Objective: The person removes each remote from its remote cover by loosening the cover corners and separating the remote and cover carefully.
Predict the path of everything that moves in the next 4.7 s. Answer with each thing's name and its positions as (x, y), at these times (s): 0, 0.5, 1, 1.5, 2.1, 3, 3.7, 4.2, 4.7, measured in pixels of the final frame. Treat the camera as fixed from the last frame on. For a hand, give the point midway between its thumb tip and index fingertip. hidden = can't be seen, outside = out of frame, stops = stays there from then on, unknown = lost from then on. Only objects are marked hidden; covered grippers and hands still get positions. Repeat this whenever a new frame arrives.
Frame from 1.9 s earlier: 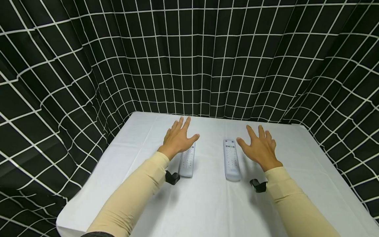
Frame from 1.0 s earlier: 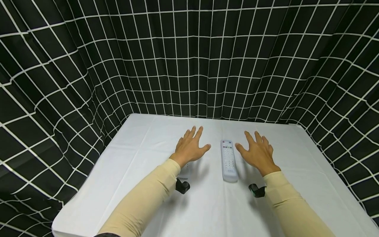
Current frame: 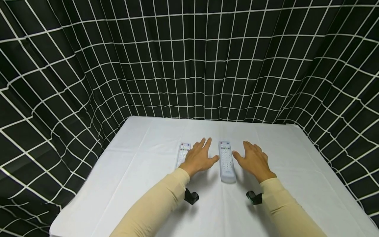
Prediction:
left hand: (218, 147) (221, 153) (224, 157) (225, 160) (227, 163) (230, 170) (229, 173) (229, 171) (228, 164)
right hand: (243, 147) (241, 151) (238, 154) (236, 156) (233, 160) (234, 166) (234, 168) (235, 169) (234, 165)

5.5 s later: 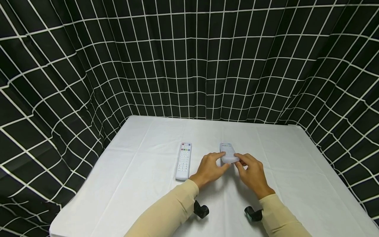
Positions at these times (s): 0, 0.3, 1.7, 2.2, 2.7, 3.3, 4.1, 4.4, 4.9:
white remote control: (228, 153) (229, 153) (230, 153) (230, 156) (231, 158) (230, 161) stops
translucent silicone remote cover: (228, 153) (229, 153) (230, 152) (230, 155) (231, 157) (230, 159) stops
left hand: (231, 158) (229, 154) (232, 147) stops
right hand: (240, 159) (240, 155) (242, 149) (242, 149) (242, 149) (243, 148) (246, 145) (247, 145) (243, 146)

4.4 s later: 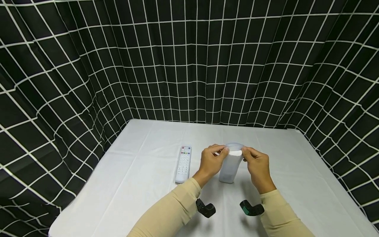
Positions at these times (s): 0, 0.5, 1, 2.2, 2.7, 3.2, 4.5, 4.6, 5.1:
translucent silicone remote cover: (231, 163) (231, 164) (231, 165) (229, 164) (230, 165) (230, 164) (228, 169) stops
left hand: (232, 148) (232, 149) (233, 149) (229, 147) (228, 152) (229, 153) (224, 161) (224, 163) (222, 166)

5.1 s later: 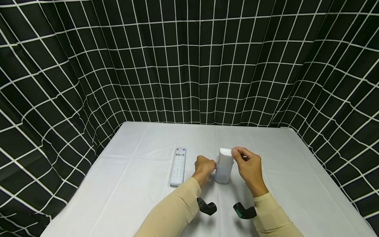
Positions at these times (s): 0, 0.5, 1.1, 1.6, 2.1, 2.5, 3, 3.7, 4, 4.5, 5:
white remote control: (224, 166) (225, 166) (225, 165) (225, 162) (225, 161) (225, 160) (226, 160) (229, 161) stops
left hand: (217, 166) (217, 168) (221, 160) (233, 161) (233, 161) (233, 160) (232, 156) (235, 158) (239, 162) (235, 159) (234, 161)

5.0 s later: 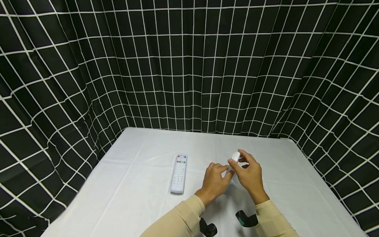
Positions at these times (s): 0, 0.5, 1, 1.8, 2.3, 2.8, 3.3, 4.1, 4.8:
translucent silicone remote cover: (229, 176) (229, 176) (231, 178) (229, 183) (231, 184) (232, 182) (231, 184) (230, 184) (228, 184)
left hand: (236, 168) (234, 170) (231, 172) (227, 188) (227, 188) (230, 175) stops

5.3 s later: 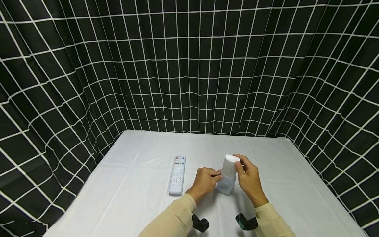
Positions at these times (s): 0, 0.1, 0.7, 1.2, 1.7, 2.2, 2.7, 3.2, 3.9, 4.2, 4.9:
white remote control: (228, 172) (228, 172) (227, 172) (227, 172) (228, 172) (229, 172) (227, 167) (225, 165) (227, 169) (227, 171) (230, 176)
translucent silicone remote cover: (225, 184) (225, 184) (225, 184) (226, 185) (227, 183) (227, 183) (224, 173) (221, 160) (222, 154) (223, 154) (226, 154)
left hand: (226, 175) (225, 174) (223, 175) (221, 180) (225, 175) (227, 175) (225, 171) (222, 163) (223, 163) (224, 164) (227, 166)
right hand: (239, 158) (238, 158) (236, 158) (236, 158) (238, 158) (239, 159) (239, 159) (238, 163) (238, 169) stops

